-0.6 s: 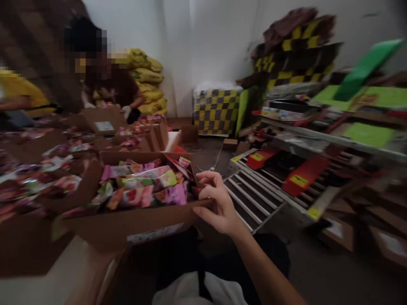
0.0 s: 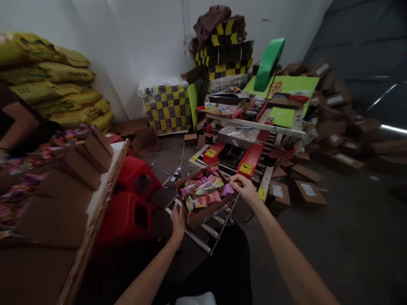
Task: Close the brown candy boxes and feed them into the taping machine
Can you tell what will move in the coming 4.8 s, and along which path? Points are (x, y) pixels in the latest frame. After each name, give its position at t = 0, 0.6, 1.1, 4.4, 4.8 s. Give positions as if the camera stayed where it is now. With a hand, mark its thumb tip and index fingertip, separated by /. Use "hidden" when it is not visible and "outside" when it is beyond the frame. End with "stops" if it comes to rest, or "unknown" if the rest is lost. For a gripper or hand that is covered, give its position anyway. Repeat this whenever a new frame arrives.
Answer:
brown cardboard candy box: (205, 197) (196, 195) (197, 195) hidden hidden
brown cardboard candy box: (32, 271) (32, 271) (32, 271) (204, 195) (205, 194)
left hand: (181, 204)/(181, 202) (216, 197)/(215, 178) (202, 177)/(210, 173) unknown
right hand: (230, 183)/(231, 184) (214, 190)/(211, 184) (208, 175)/(209, 174) (224, 192)/(221, 177) (213, 192)/(219, 195)

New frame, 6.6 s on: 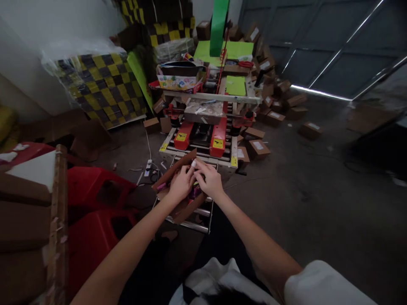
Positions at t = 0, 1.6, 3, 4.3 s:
brown cardboard candy box: (183, 188) (193, 190) (192, 186) hidden
right hand: (196, 172)/(193, 162) (189, 174)/(198, 160) (173, 219)/(191, 181) unknown

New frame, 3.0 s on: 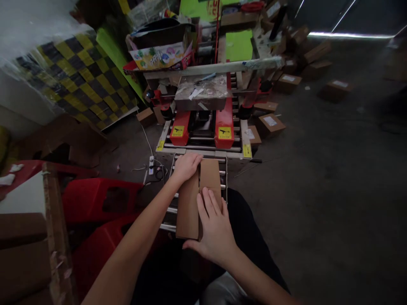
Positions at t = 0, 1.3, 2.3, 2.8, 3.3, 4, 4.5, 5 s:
brown cardboard candy box: hidden hidden hidden hidden (200, 210) (189, 219) (185, 214) (195, 208)
left hand: (202, 158)/(199, 163) outside unknown

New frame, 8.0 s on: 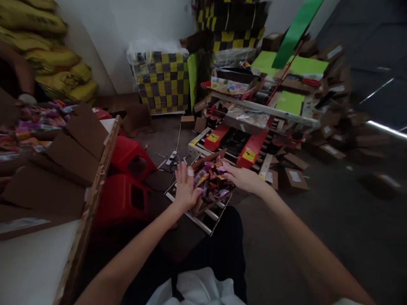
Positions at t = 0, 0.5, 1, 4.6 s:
brown cardboard candy box: (209, 181) (201, 185) (203, 191) hidden
left hand: (202, 189)/(195, 170) (212, 182)/(220, 175) (215, 159)/(218, 158) unknown
right hand: (225, 174)/(221, 163) (220, 166)/(220, 169) (218, 169)/(218, 166) (241, 180)/(235, 179)

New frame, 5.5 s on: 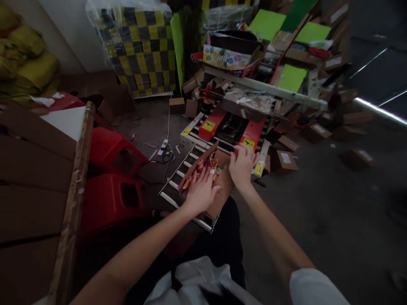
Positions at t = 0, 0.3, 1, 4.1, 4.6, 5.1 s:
brown cardboard candy box: hidden hidden hidden hidden (175, 206) (209, 188)
left hand: (218, 184)/(214, 169) (203, 206)/(196, 187) (201, 178)/(209, 167) unknown
right hand: (230, 158)/(230, 154) (213, 180)/(218, 166) (209, 183)/(213, 166) outside (207, 195)/(204, 176) (225, 174)/(220, 174)

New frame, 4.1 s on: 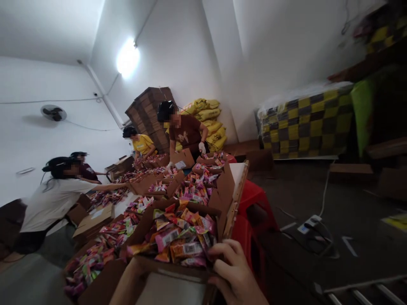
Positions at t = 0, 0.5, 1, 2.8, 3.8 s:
brown cardboard candy box: (175, 241) outside outside outside outside
right hand: (216, 271)/(215, 277) outside outside outside unknown

